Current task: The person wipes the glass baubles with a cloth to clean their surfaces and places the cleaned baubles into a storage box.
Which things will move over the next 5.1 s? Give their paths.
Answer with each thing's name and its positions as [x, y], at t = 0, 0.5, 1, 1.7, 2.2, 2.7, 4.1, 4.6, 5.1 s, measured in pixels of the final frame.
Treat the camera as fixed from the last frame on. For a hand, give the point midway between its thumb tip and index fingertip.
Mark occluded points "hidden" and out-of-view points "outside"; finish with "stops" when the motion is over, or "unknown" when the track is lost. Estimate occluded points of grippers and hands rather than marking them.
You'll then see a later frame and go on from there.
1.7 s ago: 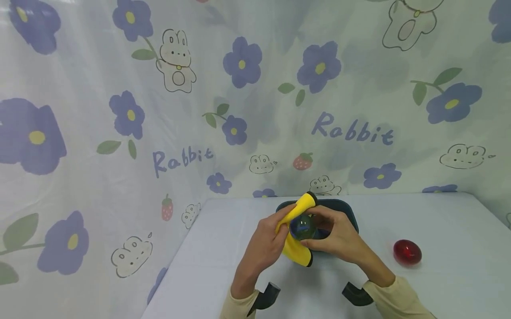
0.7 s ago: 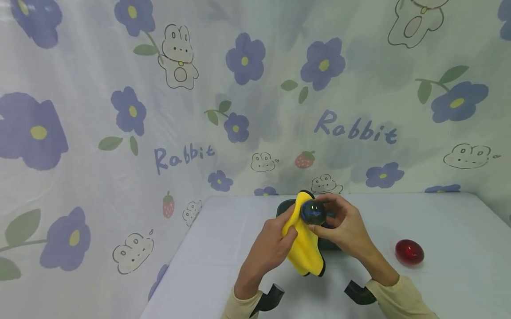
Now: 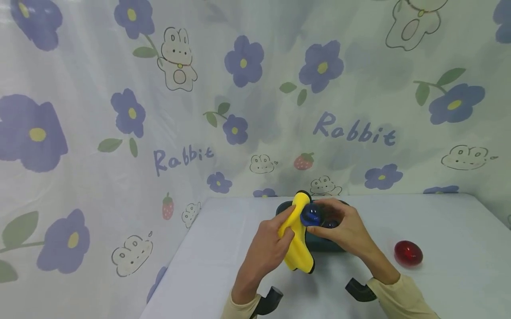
blue glass bauble: [312, 215] [308, 225] [304, 229] [311, 219] [314, 215] [310, 223] [305, 223] [312, 216] [310, 218]
right hand: [303, 217] [295, 229] [293, 232] [302, 220] [304, 217] [301, 225] [299, 223] [304, 218] [300, 220]

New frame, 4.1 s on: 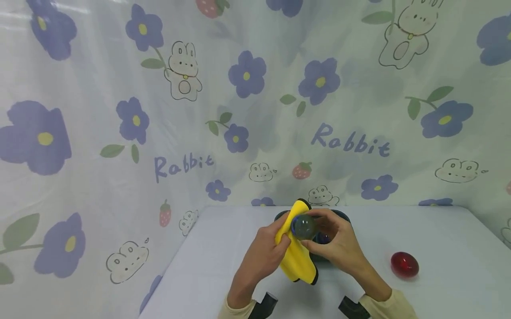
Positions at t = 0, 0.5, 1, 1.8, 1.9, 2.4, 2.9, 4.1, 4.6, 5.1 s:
yellow cloth with black trim: [295, 246] [297, 246] [293, 240] [289, 237] [288, 238] [291, 244] [295, 248] [294, 242] [292, 239] [293, 247]
right hand: [297, 228] [303, 224] [299, 225] [290, 238] [290, 239] [293, 234] [296, 226] [298, 230] [292, 238] [293, 235]

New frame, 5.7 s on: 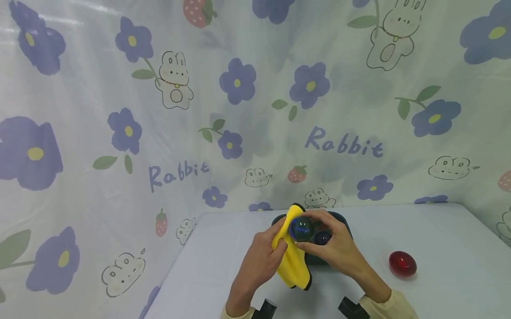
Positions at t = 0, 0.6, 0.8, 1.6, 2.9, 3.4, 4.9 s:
yellow cloth with black trim: [292, 250] [291, 246] [289, 244] [284, 246] [290, 245] [286, 242] [288, 240]
blue glass bauble: [302, 229] [305, 224] [305, 226] [295, 240] [306, 225] [298, 238] [303, 226]
right hand: [292, 231] [296, 225] [295, 228] [286, 242] [295, 227] [287, 243] [294, 229]

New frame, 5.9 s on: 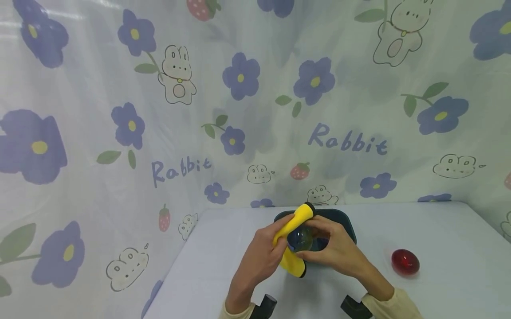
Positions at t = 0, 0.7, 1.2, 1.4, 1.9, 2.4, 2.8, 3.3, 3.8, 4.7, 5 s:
blue glass bauble: [300, 238] [304, 228] [309, 222] [307, 223] [304, 230] [299, 239] [298, 236] [303, 229] [305, 226] [298, 238] [297, 238]
right hand: [290, 241] [298, 229] [300, 223] [299, 225] [295, 234] [289, 243] [289, 239] [293, 231] [296, 228] [289, 243] [289, 241]

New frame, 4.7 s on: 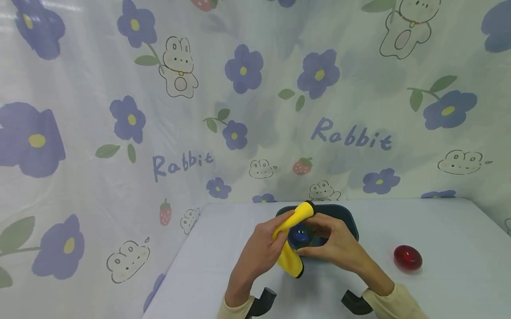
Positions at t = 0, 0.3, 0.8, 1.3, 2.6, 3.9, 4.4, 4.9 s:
yellow cloth with black trim: [287, 237] [287, 241] [289, 247] [286, 249] [242, 243] [238, 246] stops
blue glass bauble: [300, 234] [297, 233] [306, 223] [302, 217] [290, 205] [286, 224] [285, 223] [291, 227]
left hand: [282, 224] [279, 224] [281, 226] [273, 227] [220, 222] [218, 226] stops
right hand: [291, 239] [291, 237] [295, 230] [297, 227] [295, 209] [284, 225] [284, 227] [294, 210]

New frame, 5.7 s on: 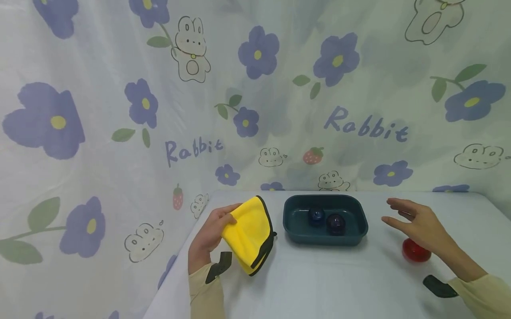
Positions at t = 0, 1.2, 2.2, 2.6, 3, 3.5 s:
yellow cloth with black trim: [249, 234] [251, 234] [253, 230] [258, 226] [269, 218] [285, 214]
red glass bauble: [416, 251] [416, 248] [404, 244] [391, 230] [372, 217] [346, 209]
left hand: [231, 214] [232, 213] [234, 210] [240, 206] [250, 201] [265, 199]
right hand: [379, 211] [413, 249] [400, 245] [387, 232] [366, 218] [339, 210]

